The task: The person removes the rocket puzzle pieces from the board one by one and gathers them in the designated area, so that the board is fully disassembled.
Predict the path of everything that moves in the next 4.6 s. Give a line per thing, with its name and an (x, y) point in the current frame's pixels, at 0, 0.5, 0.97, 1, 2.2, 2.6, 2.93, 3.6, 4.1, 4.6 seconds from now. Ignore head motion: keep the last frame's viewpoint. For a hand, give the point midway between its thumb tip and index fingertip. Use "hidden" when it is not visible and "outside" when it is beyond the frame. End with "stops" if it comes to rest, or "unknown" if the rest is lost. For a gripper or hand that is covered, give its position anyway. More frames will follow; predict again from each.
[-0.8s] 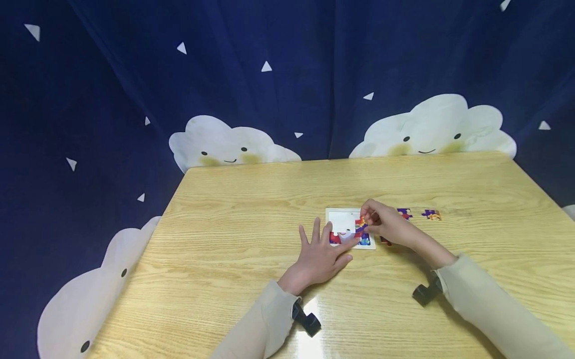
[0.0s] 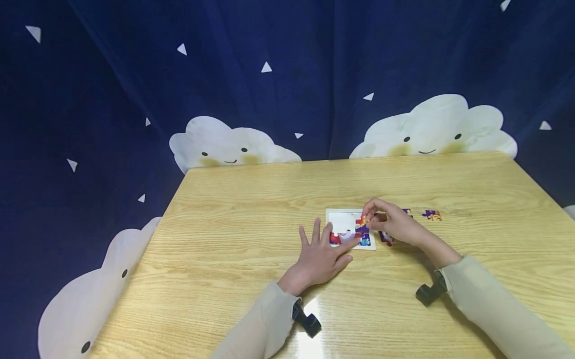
orange and purple puzzle piece: (362, 226) (366, 226) (377, 229) (378, 229) (410, 235) (422, 236) (431, 237) (444, 236) stops
right hand: (367, 221) (370, 222) (381, 223) (382, 223) (412, 226) (424, 228) (433, 228) (447, 227) (444, 228) (442, 230)

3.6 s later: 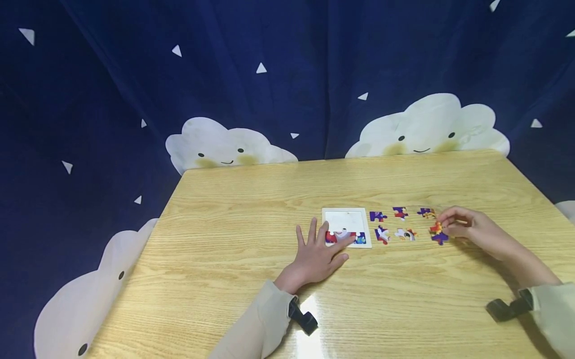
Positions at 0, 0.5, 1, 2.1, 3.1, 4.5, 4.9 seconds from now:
right hand: (442, 224) (439, 225) (436, 227) (354, 223) (341, 232) stops

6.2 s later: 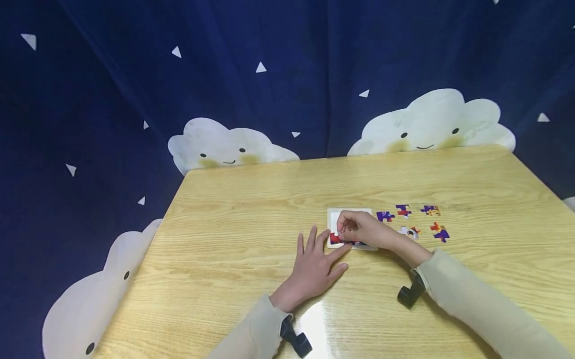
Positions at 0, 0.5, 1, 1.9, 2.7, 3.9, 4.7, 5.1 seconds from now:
red corner puzzle piece: (337, 237) (343, 233) (360, 237) (385, 248) (393, 254) stops
right hand: (342, 233) (347, 229) (364, 232) (389, 244) (397, 251) (378, 238) (349, 233) (349, 233)

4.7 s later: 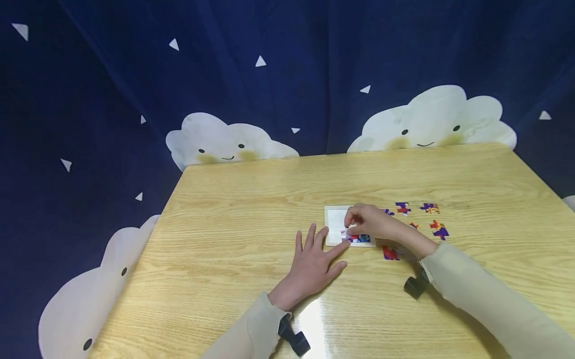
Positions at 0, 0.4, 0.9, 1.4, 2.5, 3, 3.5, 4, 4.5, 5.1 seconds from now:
white and purple edge puzzle piece: (347, 235) (347, 236) (348, 236) (347, 235) (348, 232) (347, 229) (349, 228) (362, 234) (377, 239) (390, 243)
right hand: (349, 230) (349, 230) (349, 230) (349, 230) (351, 227) (349, 222) (351, 220) (365, 224) (378, 229) (390, 233)

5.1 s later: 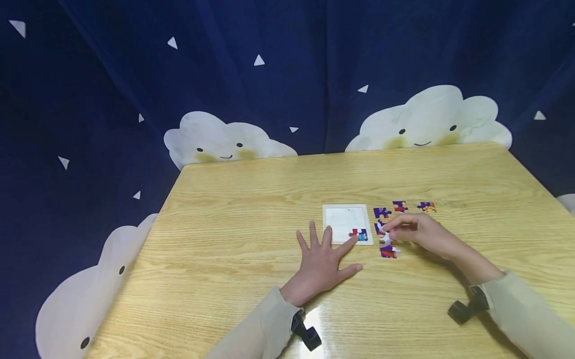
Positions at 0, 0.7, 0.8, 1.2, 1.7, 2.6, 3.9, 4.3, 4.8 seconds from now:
white and purple edge puzzle piece: (387, 241) (406, 246) (409, 248) (415, 248) (415, 248) (414, 253) stops
right hand: (388, 231) (407, 236) (409, 236) (416, 238) (414, 239) (388, 233) (366, 232) stops

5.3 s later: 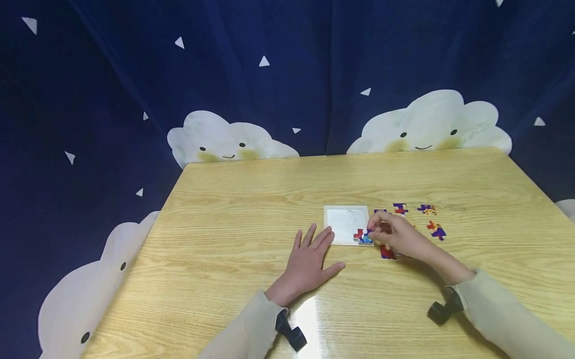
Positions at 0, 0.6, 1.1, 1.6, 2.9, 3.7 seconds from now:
blue and red corner puzzle piece: (364, 237) (379, 239) (399, 244) (419, 246) (444, 252) (443, 252)
right hand: (371, 233) (386, 234) (405, 238) (425, 239) (450, 243) (449, 248)

